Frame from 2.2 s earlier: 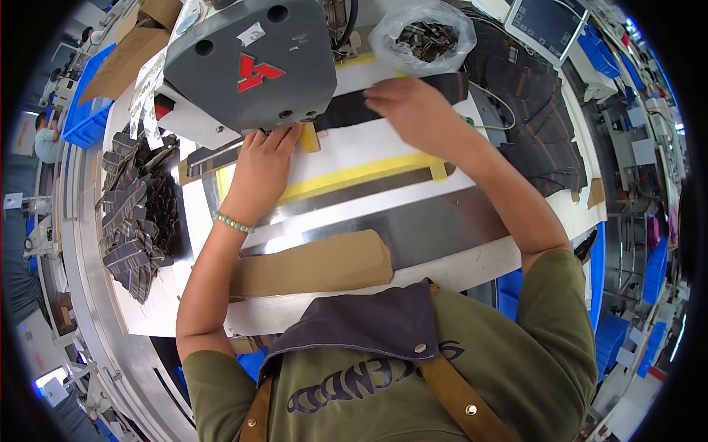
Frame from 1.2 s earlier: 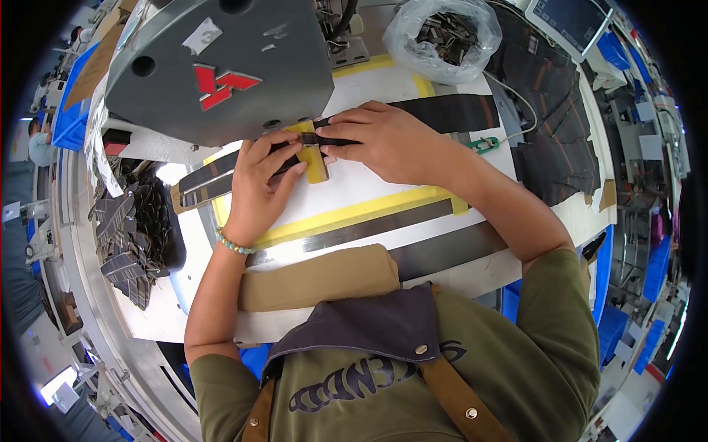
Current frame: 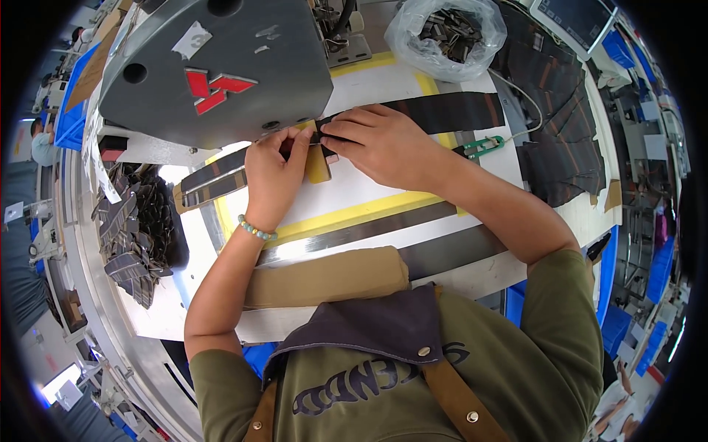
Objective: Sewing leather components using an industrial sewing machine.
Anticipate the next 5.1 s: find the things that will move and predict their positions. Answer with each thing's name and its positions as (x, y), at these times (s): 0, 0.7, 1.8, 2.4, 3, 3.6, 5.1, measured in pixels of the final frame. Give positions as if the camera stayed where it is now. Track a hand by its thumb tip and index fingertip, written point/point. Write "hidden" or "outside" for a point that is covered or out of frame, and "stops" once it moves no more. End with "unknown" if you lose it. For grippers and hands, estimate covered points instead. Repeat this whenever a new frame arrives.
left hand: (308, 134)/(301, 147) (309, 131)/(304, 145) (305, 168)/(310, 144) (312, 168)/(318, 144) (309, 164)/(320, 143) (305, 165)/(315, 142) (306, 168)/(296, 128)
right hand: (346, 156)/(330, 143) (345, 165)/(334, 143) (355, 156)/(337, 139) (361, 158)/(337, 145) (360, 162)/(335, 148) (358, 161)/(332, 143) (357, 154)/(331, 135)

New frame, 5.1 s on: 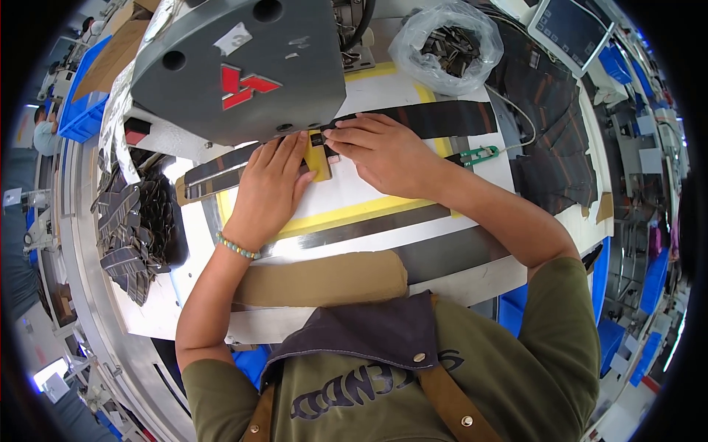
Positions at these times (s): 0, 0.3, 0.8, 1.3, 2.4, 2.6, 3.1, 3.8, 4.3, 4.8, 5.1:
dark striped zipper strip: (332, 136) (331, 134) (331, 136) (333, 134) (331, 115) (329, 115) (327, 131) stops
left hand: (308, 175)/(301, 135) (314, 175)/(311, 134) (322, 182)/(323, 135) (315, 180)/(300, 131) (309, 159)/(289, 127) (309, 158)/(288, 126) (308, 173)/(296, 127) (310, 175)/(296, 135) (306, 175)/(295, 136) (253, 378)/(251, 330) (299, 429)/(304, 424)
right hand: (357, 163)/(334, 144) (358, 159)/(335, 141) (359, 156)/(337, 137) (360, 156)/(338, 137) (353, 135)/(335, 119) (352, 135)/(336, 118) (356, 162)/(338, 151) (365, 155)/(348, 145) stops

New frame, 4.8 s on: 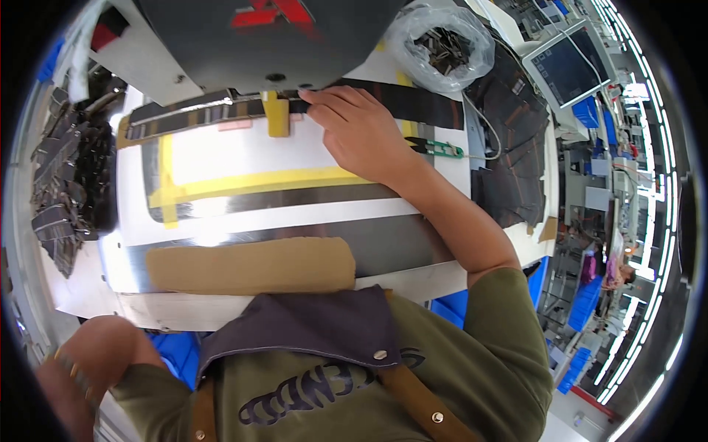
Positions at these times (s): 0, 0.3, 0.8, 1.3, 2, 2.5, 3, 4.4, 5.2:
left hand: (203, 386)/(209, 332) outside outside unknown
right hand: (329, 132)/(315, 119) (331, 130)/(315, 118) (332, 133)/(317, 119) (327, 139)/(313, 125) (332, 139)/(318, 125) (332, 134)/(319, 120) (331, 129)/(320, 116) (328, 141)/(316, 126) (306, 135)/(296, 113)

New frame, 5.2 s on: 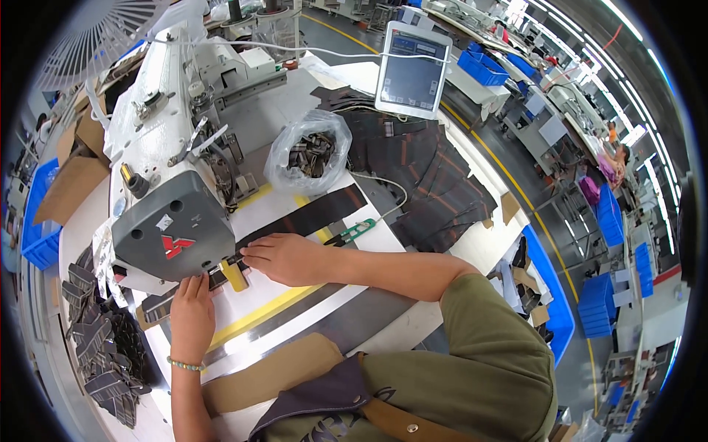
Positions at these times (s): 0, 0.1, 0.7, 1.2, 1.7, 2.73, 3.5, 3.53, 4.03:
dark striped zipper strip: (241, 253) (240, 252) (242, 274) (272, 324) (270, 334) (258, 321) (150, 424) (151, 420) (164, 371)
green thread snips: (352, 232) (352, 232) (352, 232) (352, 232) (329, 244) (276, 271) (331, 236) stops
small dark folded tab: hidden hidden hidden hidden (261, 328) (250, 316) (191, 351) (189, 352) (152, 373)
left hand: (205, 296)/(202, 275) (201, 299)/(202, 274) (214, 302)/(213, 284) (248, 339)/(256, 308) (243, 343)/(258, 311) (236, 330)/(251, 305) outside outside/(122, 431) (70, 355)/(78, 353)
right hand: (265, 273)/(250, 261) (263, 271)/(249, 258) (257, 287)/(256, 279) (309, 327)/(292, 299) (367, 254)/(357, 250) (265, 288)/(274, 279) (188, 340)/(195, 372) (193, 351)/(205, 386) (284, 339)/(286, 333)

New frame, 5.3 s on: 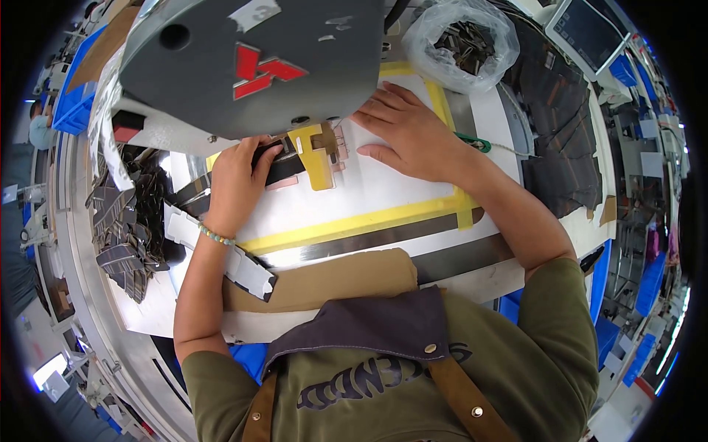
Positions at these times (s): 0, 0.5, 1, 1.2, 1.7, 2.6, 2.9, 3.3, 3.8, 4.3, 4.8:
dark striped zipper strip: (210, 190) (203, 179) (202, 180) (201, 179) (194, 183) (203, 177) (204, 179) stops
left hand: (275, 147)/(263, 135) (274, 155)/(272, 147) (273, 154)/(270, 151) (272, 153)/(264, 151) (260, 179)/(248, 164) (263, 148)/(260, 141) (263, 151)/(262, 141) (285, 203)/(283, 167) (287, 201)/(284, 163) unknown
right hand: (365, 150)/(351, 108) (364, 140)/(354, 112) (363, 154)/(350, 142) (357, 171)/(331, 155) (353, 171)/(336, 159) (358, 173)/(337, 158) (356, 176)/(335, 159) (355, 176)/(335, 156) (355, 173)/(339, 154) (361, 176)/(344, 155) (362, 174)/(345, 157)

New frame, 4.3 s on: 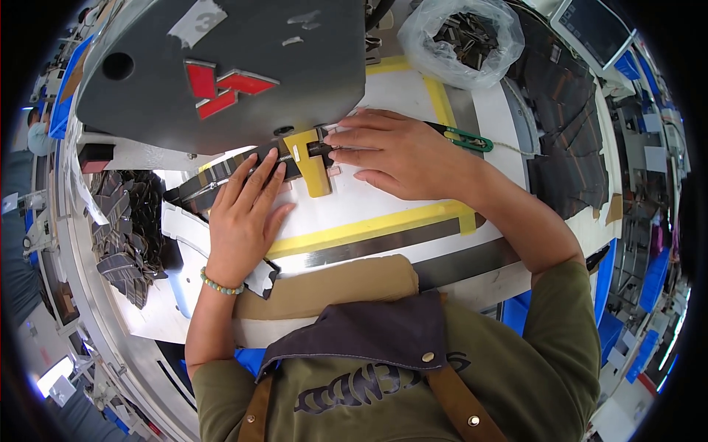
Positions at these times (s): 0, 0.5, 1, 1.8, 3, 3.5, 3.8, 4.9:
small dark folded tab: hidden hidden hidden hidden (468, 47) (351, 173) (326, 179) (323, 139)
right hand: (359, 178)/(340, 157) (360, 176)/(342, 158) (361, 163)/(343, 150) (364, 161)/(348, 150) (473, 48)/(470, 40) (361, 173)/(354, 158) (357, 190)/(349, 172) (350, 154)/(332, 145)

